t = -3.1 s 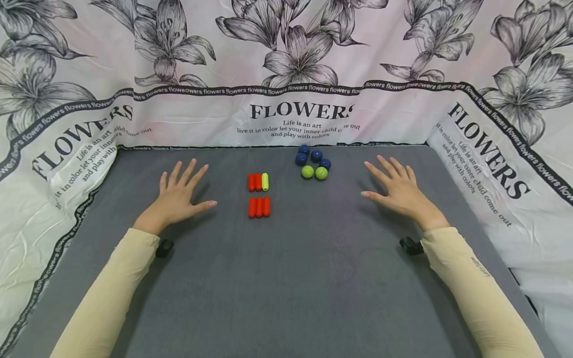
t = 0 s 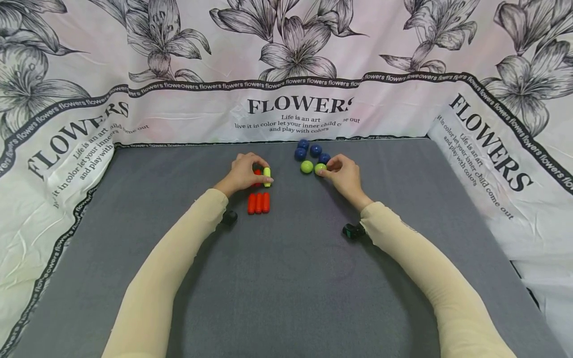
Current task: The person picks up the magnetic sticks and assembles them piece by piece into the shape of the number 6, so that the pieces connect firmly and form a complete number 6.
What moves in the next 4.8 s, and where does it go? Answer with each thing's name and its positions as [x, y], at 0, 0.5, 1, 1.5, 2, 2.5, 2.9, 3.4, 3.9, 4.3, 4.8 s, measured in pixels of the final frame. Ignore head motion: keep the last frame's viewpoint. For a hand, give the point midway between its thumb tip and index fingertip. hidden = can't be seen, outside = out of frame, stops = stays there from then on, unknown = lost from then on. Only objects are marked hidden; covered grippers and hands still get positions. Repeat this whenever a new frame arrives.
lime green magnetic stick: [267, 177] [268, 176] [273, 176] [282, 182] [294, 186] [298, 186] [298, 186] [302, 184] stops
lime green magnetic ball: [321, 170] [321, 172] [320, 178] [318, 184] [316, 188] [313, 187] [314, 187] [318, 184] stops
left hand: [275, 175] [276, 174] [279, 170] [288, 175] [296, 184] [298, 185] [298, 186] [299, 175] [307, 162] [312, 165] [315, 168]
right hand: [327, 169] [329, 171] [324, 175] [321, 183] [320, 186] [317, 186] [316, 185] [320, 183] [324, 181] stops

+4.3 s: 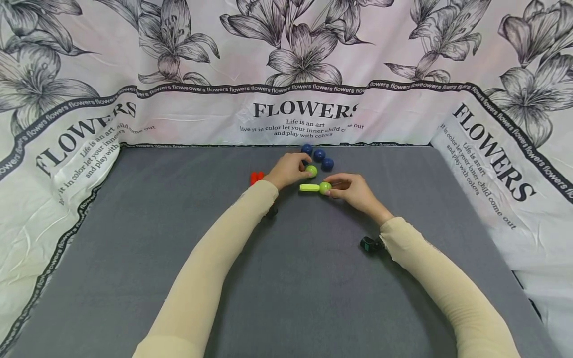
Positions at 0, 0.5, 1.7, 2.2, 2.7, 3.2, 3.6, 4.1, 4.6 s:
lime green magnetic ball: [312, 171] [313, 172] [286, 181] [290, 189] stops
left hand: [316, 169] [318, 172] [293, 182] [296, 191] stops

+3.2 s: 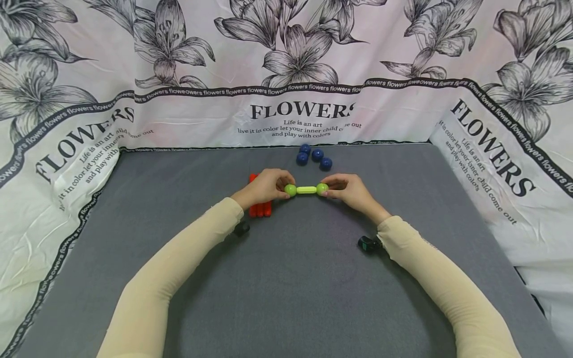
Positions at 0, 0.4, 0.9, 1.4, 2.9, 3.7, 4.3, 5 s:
red magnetic stick: [268, 209] [268, 209] [268, 209] [268, 209] [269, 207] [271, 205] [280, 206] [290, 209]

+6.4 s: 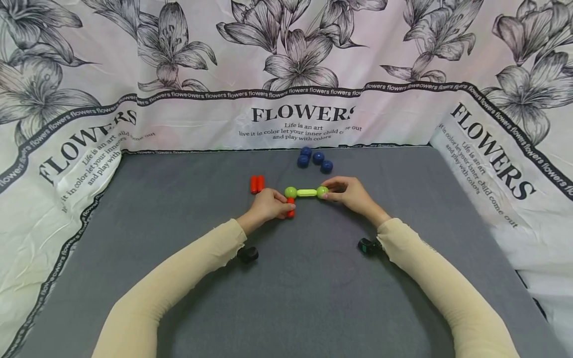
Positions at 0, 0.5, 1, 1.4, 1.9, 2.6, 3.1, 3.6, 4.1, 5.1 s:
right hand: [325, 191] [326, 191] [325, 191] [325, 191] [325, 191] [326, 191] [326, 191] [326, 191] [327, 187] [329, 167]

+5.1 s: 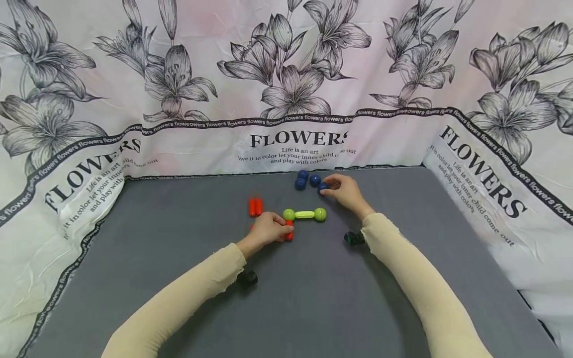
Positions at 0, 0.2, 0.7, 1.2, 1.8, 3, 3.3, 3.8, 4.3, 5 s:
blue magnetic ball: [323, 188] [324, 190] [324, 189] [326, 190] [316, 198] [297, 239] [294, 242] stops
right hand: [326, 187] [326, 186] [326, 187] [329, 187] [319, 196] [300, 238] [297, 242] stops

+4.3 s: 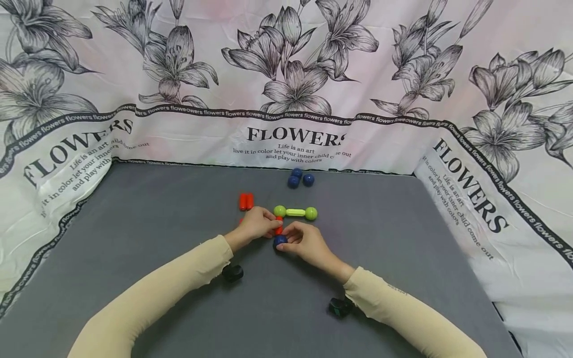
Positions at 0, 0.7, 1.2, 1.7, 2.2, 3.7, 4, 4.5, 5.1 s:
left hand: [285, 223] [286, 223] [287, 223] [287, 224] [272, 202] [250, 201] [248, 200] [244, 197] [252, 199]

